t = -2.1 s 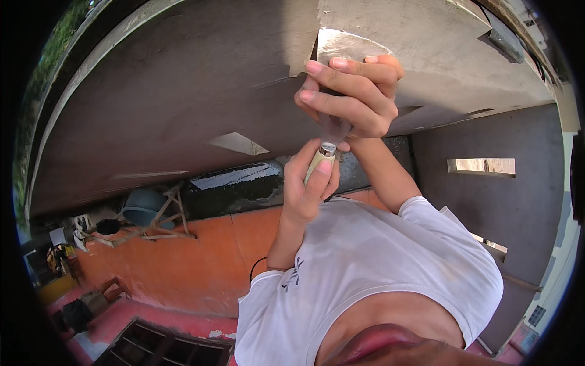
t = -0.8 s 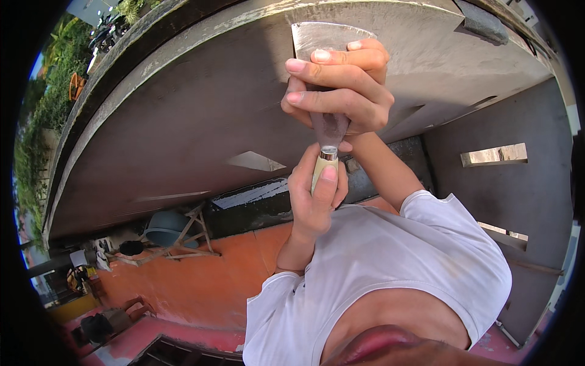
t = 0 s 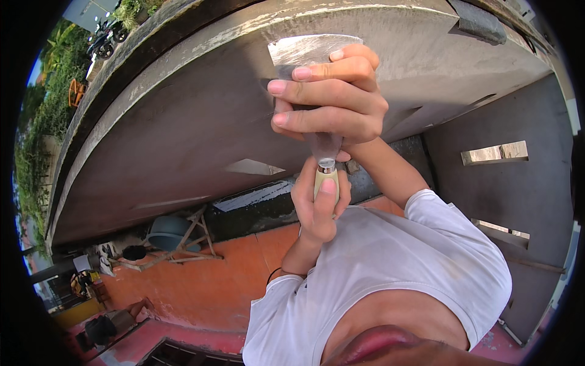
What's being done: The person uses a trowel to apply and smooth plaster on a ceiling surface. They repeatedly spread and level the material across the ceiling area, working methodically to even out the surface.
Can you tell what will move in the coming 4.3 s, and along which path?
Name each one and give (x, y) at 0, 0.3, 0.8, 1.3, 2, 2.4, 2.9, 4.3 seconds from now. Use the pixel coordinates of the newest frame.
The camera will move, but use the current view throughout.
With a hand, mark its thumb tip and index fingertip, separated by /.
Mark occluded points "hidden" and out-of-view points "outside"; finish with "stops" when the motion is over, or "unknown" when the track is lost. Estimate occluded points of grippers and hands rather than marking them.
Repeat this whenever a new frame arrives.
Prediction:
metal putty knife with cream handle: (323, 119) (324, 116) (318, 121) (307, 109) (320, 118) (333, 115) (338, 115) (314, 94)
left hand: (325, 177)/(345, 158) (329, 176)/(350, 154) (323, 191)/(343, 167) (314, 172)/(334, 143) (320, 185)/(338, 165) (334, 181)/(347, 160) (336, 180)/(356, 157) (322, 147)/(348, 114)
right hand: (275, 114)/(285, 120) (284, 113)/(287, 119) (267, 107)/(271, 126) (251, 90)/(259, 106) (266, 103)/(266, 126) (288, 114)/(288, 117) (288, 93)/(294, 111) (290, 78)/(286, 52)

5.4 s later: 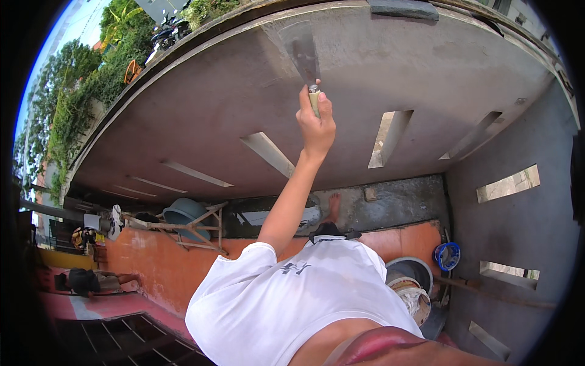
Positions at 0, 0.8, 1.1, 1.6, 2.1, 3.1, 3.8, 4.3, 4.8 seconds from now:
metal putty knife with cream handle: (308, 69) (374, 169) (342, 150) (322, 113) (314, 107) (314, 106) (318, 106) (319, 106) (314, 107)
left hand: (321, 93)/(316, 83) (364, 187)/(371, 180) (337, 166)/(350, 162) (323, 139)/(335, 134) (300, 145)/(305, 118) (318, 136)/(308, 120) (318, 141)/(314, 120) (317, 145)/(319, 123) (312, 144)/(315, 123)
right hand: (385, 256)/(386, 261) (387, 262)/(376, 270) (386, 184)/(378, 185) (320, 100)/(316, 112) (314, 97)/(312, 100) (310, 94)/(307, 95) (312, 93)/(311, 96) (311, 95)/(311, 98) (306, 94)/(304, 98)

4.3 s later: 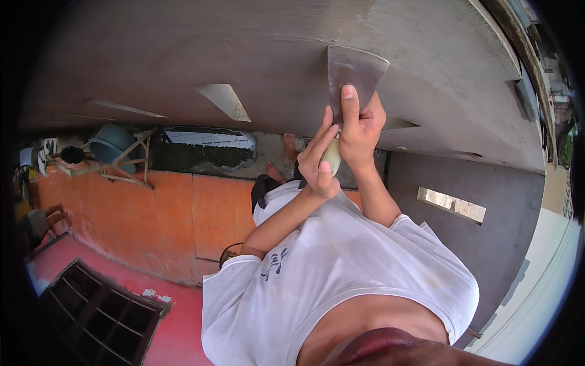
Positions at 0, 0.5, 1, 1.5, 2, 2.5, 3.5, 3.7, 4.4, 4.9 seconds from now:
metal putty knife with cream handle: (346, 106) (341, 105) (341, 106) (341, 109) (337, 110) (333, 109) (328, 110) (329, 111) (325, 107) (318, 102)
left hand: (323, 161)/(330, 121) (318, 161)/(325, 121) (318, 162)/(324, 124) (328, 163)/(332, 123) (319, 165)/(324, 129) (312, 166)/(319, 124) (303, 160)/(316, 120) (300, 163)/(315, 125) (296, 161)/(316, 126) (286, 151)/(304, 128)
right hand: (348, 88)/(339, 86) (342, 84)/(331, 83) (343, 87)/(334, 88) (346, 84)/(334, 85) (343, 88)/(333, 91) (338, 86)/(329, 87) (334, 83)/(325, 80) (334, 85)/(323, 85) (331, 82)/(320, 80) (324, 82)/(316, 77)

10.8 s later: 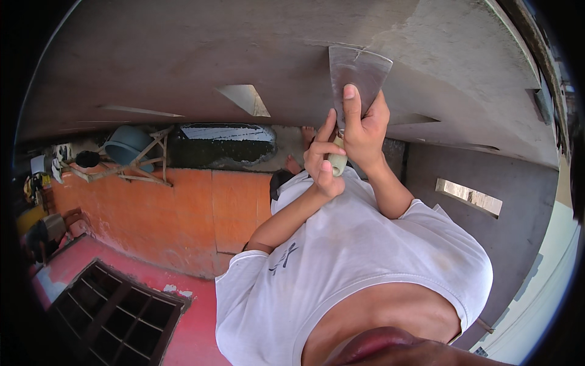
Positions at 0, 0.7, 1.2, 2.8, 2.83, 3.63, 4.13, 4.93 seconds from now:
metal putty knife with cream handle: (350, 106) (346, 108) (342, 111) (327, 113) (326, 114) (337, 107) (340, 110) (350, 108)
left hand: (323, 161)/(339, 149) (317, 160)/(329, 152) (315, 160)/(331, 154) (287, 160)/(300, 144) (290, 162)/(302, 145) (313, 159)/(324, 141) (327, 162)/(335, 153) (345, 160)/(350, 148)
right hand: (348, 87)/(345, 87) (345, 89)/(339, 86) (347, 85)/(337, 82) (336, 92)/(322, 87) (336, 92)/(322, 87) (342, 84)/(331, 80) (344, 84)/(332, 85) (352, 85)/(343, 85)

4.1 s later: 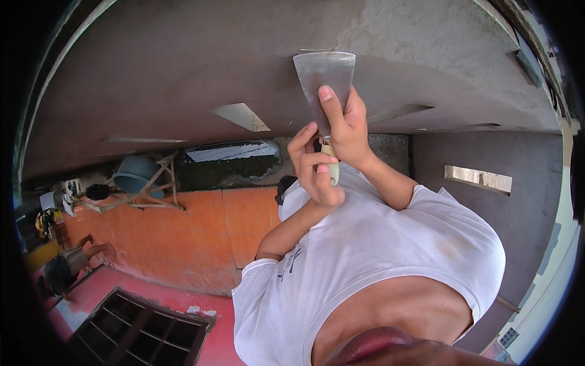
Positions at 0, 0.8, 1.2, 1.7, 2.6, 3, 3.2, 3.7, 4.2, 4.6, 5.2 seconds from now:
metal putty knife with cream handle: (327, 113) (337, 110) (333, 112) (329, 106) (332, 106) (325, 105) (323, 102) (319, 101) (324, 110) (330, 110) (333, 104)
left hand: (323, 166)/(330, 156) (340, 161)/(344, 149) (328, 167)/(334, 153) (318, 157)/(327, 143) (315, 159)/(326, 141) (301, 159)/(319, 143) (294, 158)/(312, 140) (272, 158)/(294, 134) (273, 156)/(300, 132) (277, 139)/(302, 113) (300, 146)/(322, 125)
right hand: (325, 88)/(316, 91) (334, 87)/(327, 89) (332, 88)/(328, 94) (329, 94)/(320, 98) (331, 89)/(323, 100) (324, 87)/(317, 99) (321, 86)/(313, 98) (322, 87)/(311, 97) (324, 93)/(313, 103) (330, 90)/(317, 97) (332, 83)/(322, 93)

